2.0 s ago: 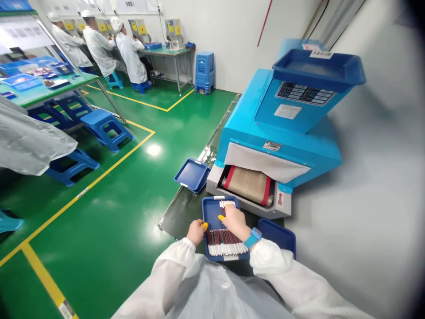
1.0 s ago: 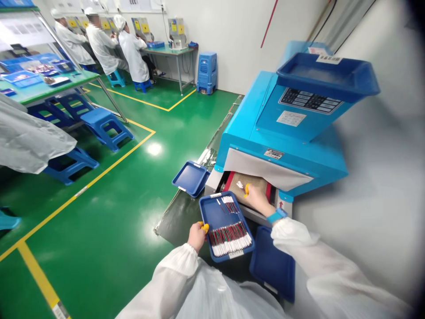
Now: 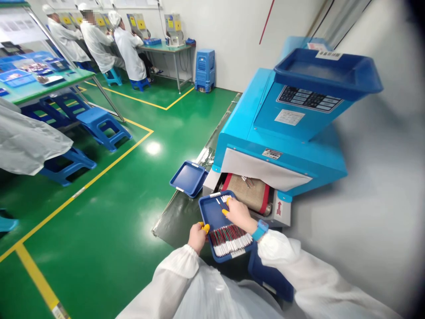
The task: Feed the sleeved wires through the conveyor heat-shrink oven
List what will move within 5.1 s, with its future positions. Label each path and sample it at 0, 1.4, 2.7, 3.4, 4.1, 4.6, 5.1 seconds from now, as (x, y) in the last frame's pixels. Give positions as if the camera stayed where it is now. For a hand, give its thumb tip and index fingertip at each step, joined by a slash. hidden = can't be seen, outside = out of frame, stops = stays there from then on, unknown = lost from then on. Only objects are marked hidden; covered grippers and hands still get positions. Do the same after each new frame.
blue plastic tray of wires: (225, 225) (226, 224) (227, 221) (224, 222) (228, 230) (222, 234) (224, 228)
bunch of white-sleeved wires: (226, 201) (243, 185) (244, 180) (244, 180) hidden hidden hidden
bunch of white-sleeved wires: hidden (231, 203) (225, 199) (239, 187) (241, 185) stops
left hand: (209, 226)/(210, 228) (211, 226)/(210, 228) (213, 226)/(215, 227) (210, 228)/(210, 228) (209, 229)/(209, 233) (198, 214)/(201, 217) (194, 219)/(206, 221)
right hand: (226, 210)/(228, 205) (249, 191)/(247, 188) (230, 206)/(230, 203) (243, 194)/(243, 193) (233, 196)/(232, 188) (239, 214)/(238, 214) (248, 235)/(246, 228)

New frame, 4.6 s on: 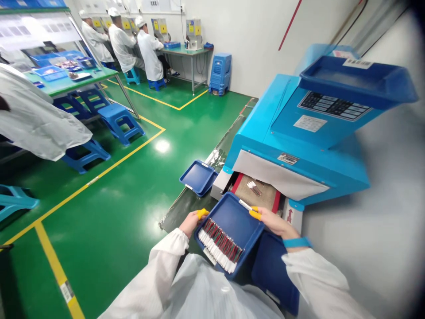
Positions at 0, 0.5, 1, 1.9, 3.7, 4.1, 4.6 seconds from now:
blue plastic tray of wires: (230, 233) (232, 227) (244, 246) (244, 234) hidden (247, 239) (250, 239)
bunch of white-sleeved wires: (254, 188) (254, 188) (254, 188) (254, 188) (260, 170) hidden hidden
bunch of white-sleeved wires: hidden (213, 207) (227, 215) (250, 193) (259, 179) stops
bunch of white-sleeved wires: hidden hidden hidden (226, 211) hidden (230, 212) (234, 215)
left hand: (207, 211)/(209, 214) (203, 215)/(214, 219) (216, 222)/(221, 226) (217, 216)/(223, 220) unknown
right hand: (249, 215)/(247, 215) (256, 237)/(254, 230) (239, 220)/(234, 216) (257, 201)/(254, 199) (263, 176)/(259, 173) (250, 198)/(247, 193) (244, 219)/(240, 220)

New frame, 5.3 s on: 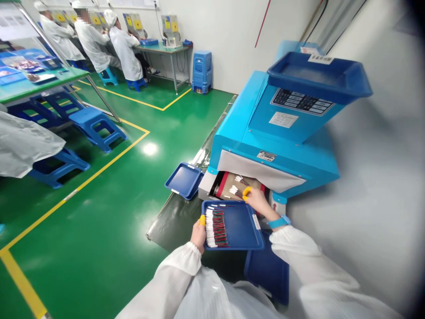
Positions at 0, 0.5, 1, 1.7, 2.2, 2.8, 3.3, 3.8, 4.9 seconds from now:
blue plastic tray of wires: (232, 225) (231, 226) (231, 236) (232, 243) (232, 247) (234, 249) stops
bunch of white-sleeved wires: (238, 192) (241, 188) (242, 186) (244, 185) (242, 185) (242, 186) (242, 184) (242, 183) (240, 181)
left hand: (208, 216)/(212, 219) (207, 216)/(210, 221) (205, 223)/(211, 227) (206, 232)/(208, 235) (206, 233)/(209, 238) (208, 234)/(212, 239) stops
right hand: (245, 197)/(243, 195) (250, 192)/(247, 189) (252, 193)/(250, 191) (251, 190)/(248, 188) (245, 193)/(243, 189) (245, 193)/(243, 191) (245, 189)/(245, 186) (248, 188)/(246, 187) (241, 179)/(237, 179)

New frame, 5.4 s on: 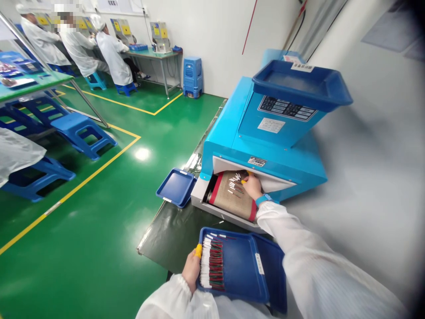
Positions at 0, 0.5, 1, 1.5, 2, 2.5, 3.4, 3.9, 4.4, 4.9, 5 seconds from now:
blue plastic tray of wires: (232, 263) (228, 250) (230, 245) (234, 256) (234, 258) (221, 239) (224, 247) (226, 250) (227, 252) stops
bunch of white-sleeved wires: (214, 241) (210, 229) (213, 227) (216, 232) (217, 237) (229, 203) (232, 191) (232, 192) (232, 192) (232, 189) (231, 188)
left hand: (205, 250)/(208, 251) (202, 238)/(205, 241) (202, 233)/(208, 238) (204, 239)/(210, 244) (203, 241)/(210, 246) (197, 233)/(201, 234) (197, 237)/(204, 239) (200, 239)/(207, 241) unknown
right hand: (244, 181)/(244, 179) (230, 201)/(228, 199) (235, 225)/(230, 226) (227, 231)/(222, 227) (229, 240)/(226, 240) (239, 209)/(236, 207) (238, 194)/(235, 192) (237, 198)/(235, 195) (238, 199)/(234, 195) (236, 181)/(230, 179) (235, 181)/(228, 179)

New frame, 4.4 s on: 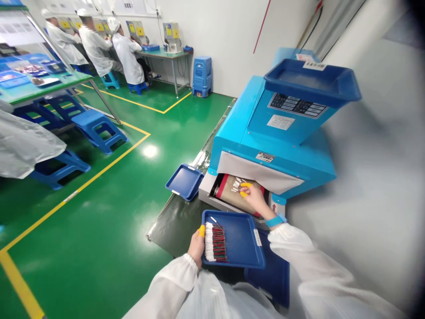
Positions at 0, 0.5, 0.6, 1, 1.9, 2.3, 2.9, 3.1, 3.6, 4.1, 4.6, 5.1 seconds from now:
blue plastic tray of wires: (232, 242) (234, 244) (231, 243) (232, 240) (232, 233) (227, 228) (227, 226) (227, 227) (228, 230) (229, 232) (230, 234) (229, 236)
bunch of white-sleeved wires: hidden (216, 231) (213, 230) (213, 225) (218, 220) (232, 205) (239, 188) (242, 190) (245, 188) (243, 187) (246, 185) (246, 184)
right hand: (244, 194)/(241, 190) (243, 178)/(236, 175) (242, 177)/(235, 175) (242, 175)/(236, 173) (230, 224)/(225, 223) (241, 209)/(238, 205) (246, 195)/(245, 192) (249, 194)/(248, 192) (258, 195)/(256, 193) (244, 196)/(241, 194) (254, 190)/(254, 187) (258, 191)/(255, 189)

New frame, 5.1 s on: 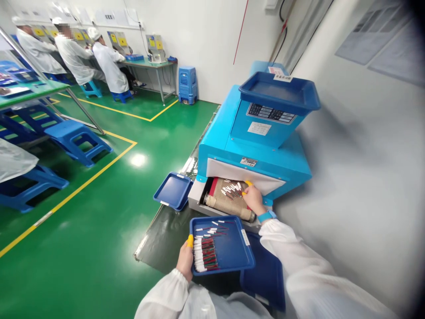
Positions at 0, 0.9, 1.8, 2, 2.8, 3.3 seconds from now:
bunch of white-sleeved wires: (216, 231) (217, 231) (218, 230) (219, 228) (226, 205) (229, 193)
right hand: (246, 194)/(244, 193) (237, 199)/(235, 194) (230, 235)/(226, 235) (231, 233)/(228, 233) unknown

